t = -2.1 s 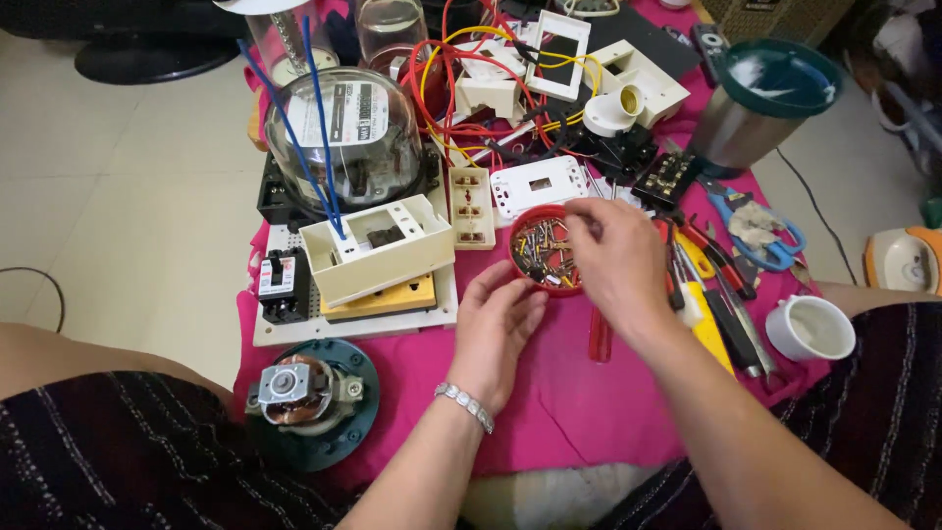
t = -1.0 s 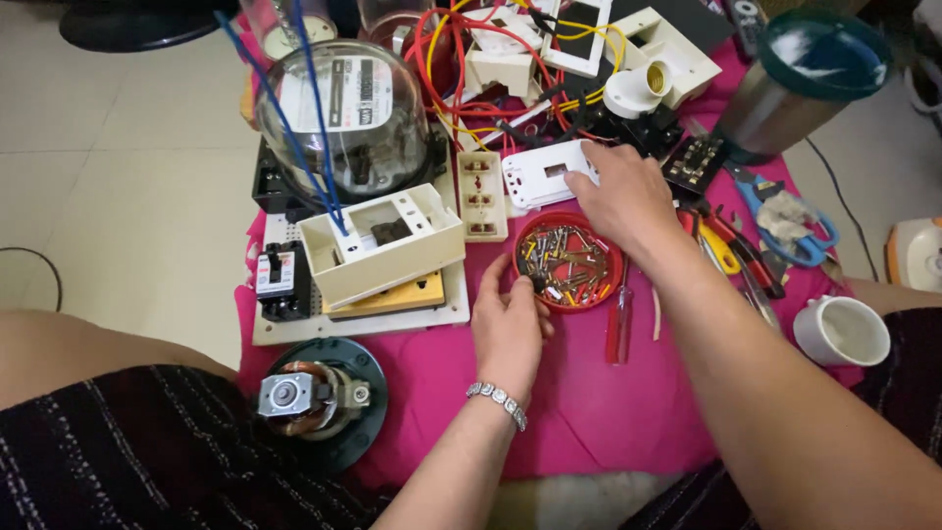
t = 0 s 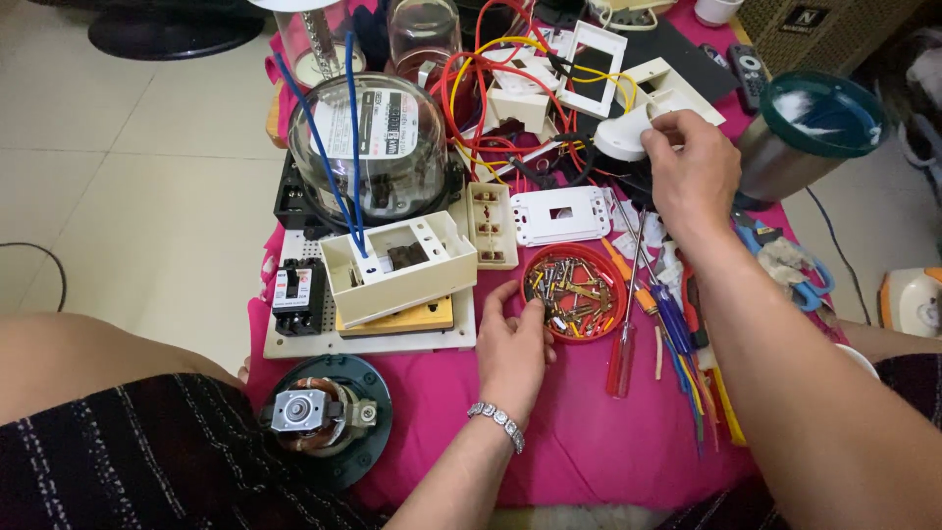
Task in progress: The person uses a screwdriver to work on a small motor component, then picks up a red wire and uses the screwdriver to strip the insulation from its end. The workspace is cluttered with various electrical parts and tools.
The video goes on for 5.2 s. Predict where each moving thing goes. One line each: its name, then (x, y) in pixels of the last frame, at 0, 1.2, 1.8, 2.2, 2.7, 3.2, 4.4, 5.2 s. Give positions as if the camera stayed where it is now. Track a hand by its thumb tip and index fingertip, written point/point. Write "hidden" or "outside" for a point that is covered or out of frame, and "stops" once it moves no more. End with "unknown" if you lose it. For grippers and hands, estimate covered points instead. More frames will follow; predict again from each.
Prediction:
white lamp socket: (627, 135) (608, 223) stops
red wire: (478, 91) (478, 91) (607, 102) (662, 224) (634, 139) (553, 79) (503, 36) (650, 264)
yellow wire: (508, 43) (508, 43) (508, 43) (508, 43) (508, 43) (508, 43) (445, 147) (601, 461)
left hand: (535, 308)/(519, 291) (539, 309)/(522, 290) (541, 312)/(522, 292) (530, 307)/(525, 288) (548, 322)/(539, 289) (555, 310)/(547, 281) (551, 311)/(547, 281) (487, 305)/(510, 284)
right hand: (647, 137)/(653, 128) (484, 186)/(479, 117) (619, 162)/(592, 193) (694, 274)/(654, 315) (610, 190)/(631, 176) (472, 97)/(462, 46) outside/(514, 0) (614, 279)/(622, 281)

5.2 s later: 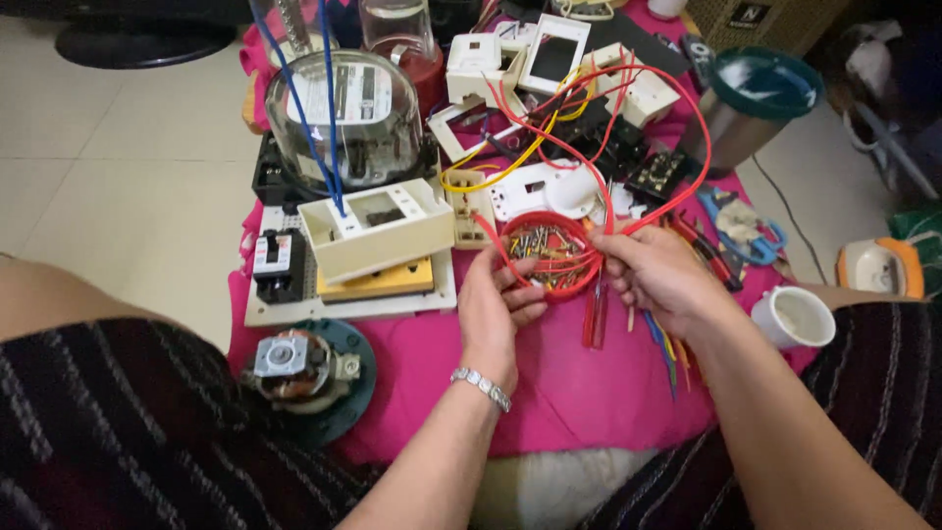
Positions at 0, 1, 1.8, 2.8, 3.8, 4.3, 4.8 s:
red wire: (626, 228) (635, 291) (663, 298) (646, 289) (579, 273) (576, 270) (576, 265)
left hand: (485, 253)/(505, 245) (616, 340)/(622, 321) (603, 333)/(594, 309) (543, 314)/(563, 275) (568, 316)/(559, 302) (568, 328)/(559, 310) (577, 348)/(575, 331)
right hand: (594, 238)/(602, 243) (656, 251)/(639, 239) (752, 261)/(738, 248) (708, 280)/(695, 271) (560, 358)/(560, 335) (593, 344)/(585, 323) (594, 346)/(590, 328)

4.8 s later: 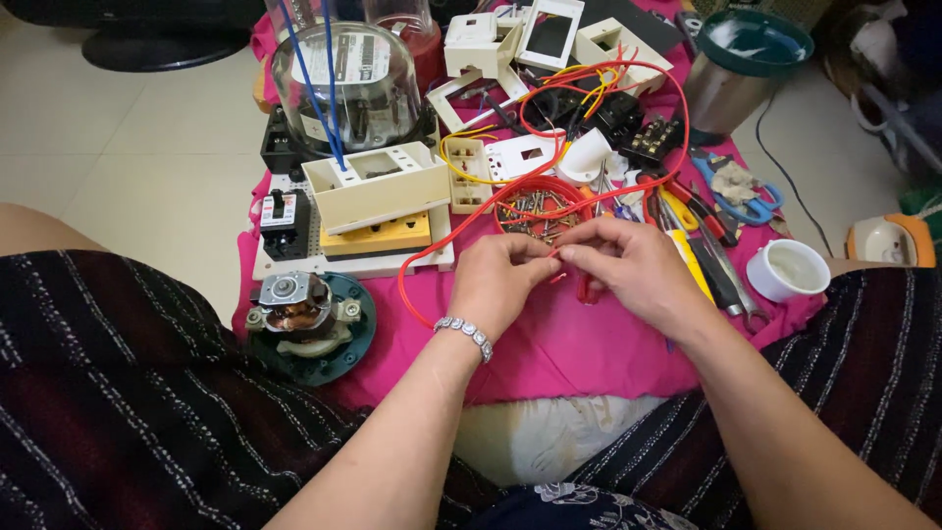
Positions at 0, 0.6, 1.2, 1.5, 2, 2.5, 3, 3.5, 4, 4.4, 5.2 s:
red wire: (545, 191) (541, 192) (540, 197) (540, 197) (537, 199) (483, 212) (462, 221) (537, 264) stops
red-handled screwdriver: (586, 287) (586, 287) (586, 287) (586, 287) (586, 287) (586, 287) (586, 287) (586, 287) (586, 287) (608, 273) (612, 293)
small brass terminal: hidden hidden hidden hidden hidden hidden hidden (530, 205) (521, 232) (521, 230) (488, 195)
left hand: (552, 270)/(550, 256) (550, 268)/(551, 261) (544, 256)/(549, 252) (543, 261)/(546, 260) (541, 269)/(543, 265) (547, 284)/(547, 280) (531, 228)/(523, 241) (524, 209)/(522, 204) (509, 221)/(514, 223) (518, 228)/(511, 224) (481, 188)/(478, 188)
right hand: (568, 263)/(563, 248) (571, 259)/(569, 262) (568, 257)/(558, 237) (573, 262)/(567, 253) (570, 269)/(569, 275) (559, 210)/(559, 206) (535, 200)/(565, 192) (528, 195)/(533, 193) (581, 246)/(608, 235) (601, 267)/(609, 254) (620, 306)/(593, 306)

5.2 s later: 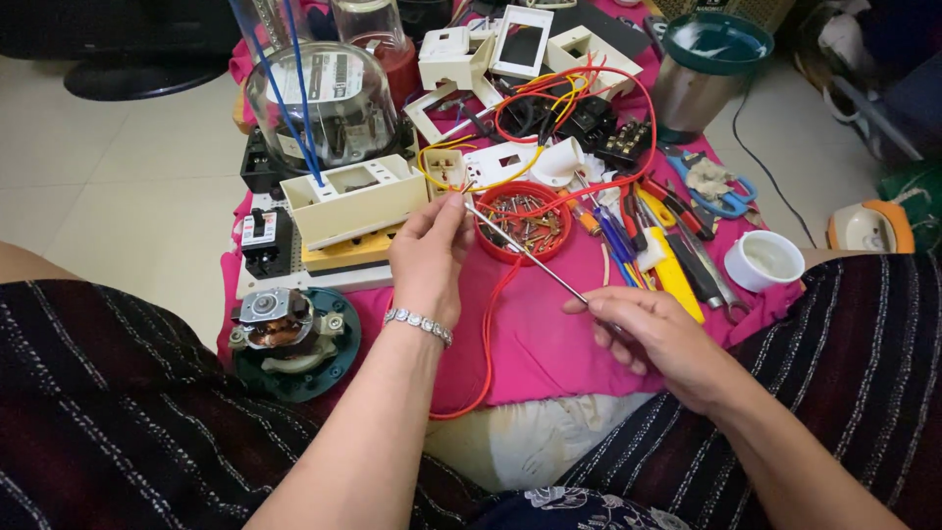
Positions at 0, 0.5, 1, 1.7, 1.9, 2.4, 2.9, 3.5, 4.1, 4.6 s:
red-handled screwdriver: (574, 293) (573, 296) (575, 295) (583, 311) (582, 305) (568, 299) (566, 294) (578, 310) (592, 328) (597, 339)
small brass terminal: (465, 203) (473, 213) (475, 210) (475, 213) (472, 213) (471, 212) (472, 214) (491, 222) (511, 230) (515, 233)
left hand: (457, 197)/(455, 197) (466, 200)/(466, 209) (466, 201)/(468, 209) (468, 199)/(468, 206) (465, 199)/(465, 206) (465, 198)/(464, 205) (467, 202)/(466, 207) (487, 211)/(484, 214) (507, 220)/(503, 222) (512, 222)/(506, 225)
right hand: (598, 306)/(573, 307) (601, 309)/(575, 308) (599, 308)/(575, 309) (595, 322)/(576, 310) (589, 326)/(579, 305) (589, 305)/(566, 307) (582, 301)/(566, 321) (583, 325)/(569, 306) (585, 304)/(576, 328) (574, 322)/(570, 314)

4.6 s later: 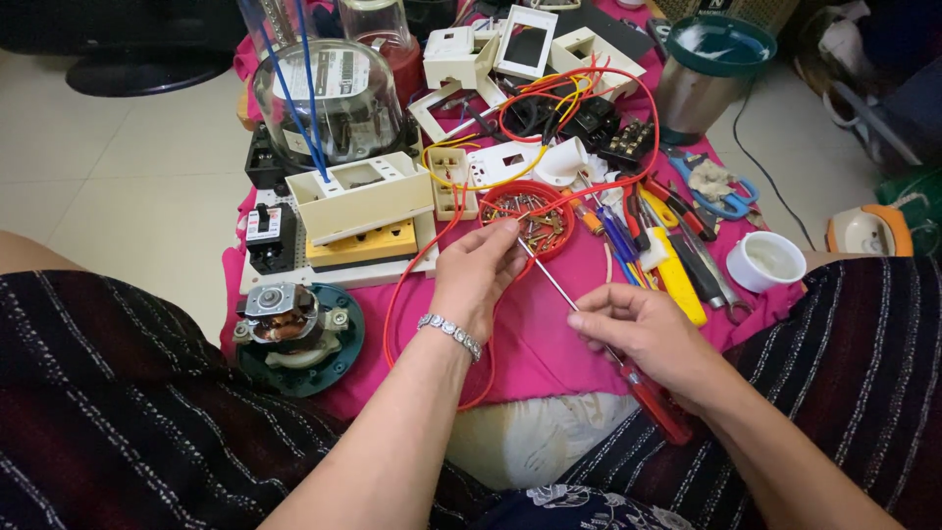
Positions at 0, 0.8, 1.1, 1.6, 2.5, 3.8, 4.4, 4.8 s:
red-handled screwdriver: (603, 339) (587, 371) (589, 359) (591, 289) (606, 299) stops
small brass terminal: (518, 233) (527, 239) (513, 227) (540, 225) (559, 245) (555, 250) stops
left hand: (516, 222)/(509, 225) (527, 230)/(522, 228) (505, 221)/(501, 218) (535, 235)/(527, 225) (507, 242)/(510, 247) (526, 259)/(525, 254) stops
right hand: (577, 322)/(572, 314) (568, 329)/(565, 336) (574, 311)/(568, 317) (553, 224)/(542, 223) (570, 238)/(567, 239) (565, 244)/(562, 247) stops

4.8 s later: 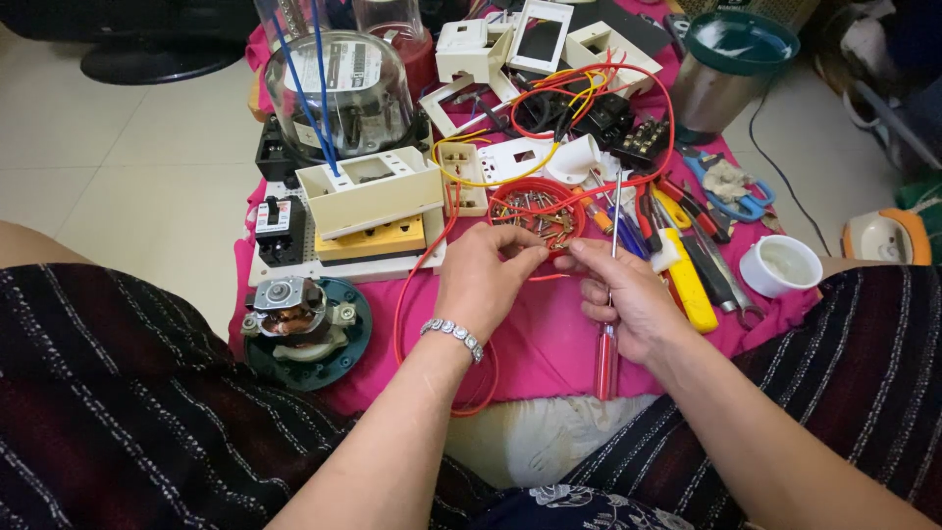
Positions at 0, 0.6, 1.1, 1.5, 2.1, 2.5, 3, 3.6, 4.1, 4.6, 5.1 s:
left hand: (537, 259)/(539, 249) (535, 259)/(537, 260) (536, 265)/(536, 261) (531, 257)/(532, 249) (521, 250)/(522, 251) (537, 278)/(538, 272) (529, 265)/(534, 260) (524, 273)/(529, 260) (527, 268)/(531, 258) stops

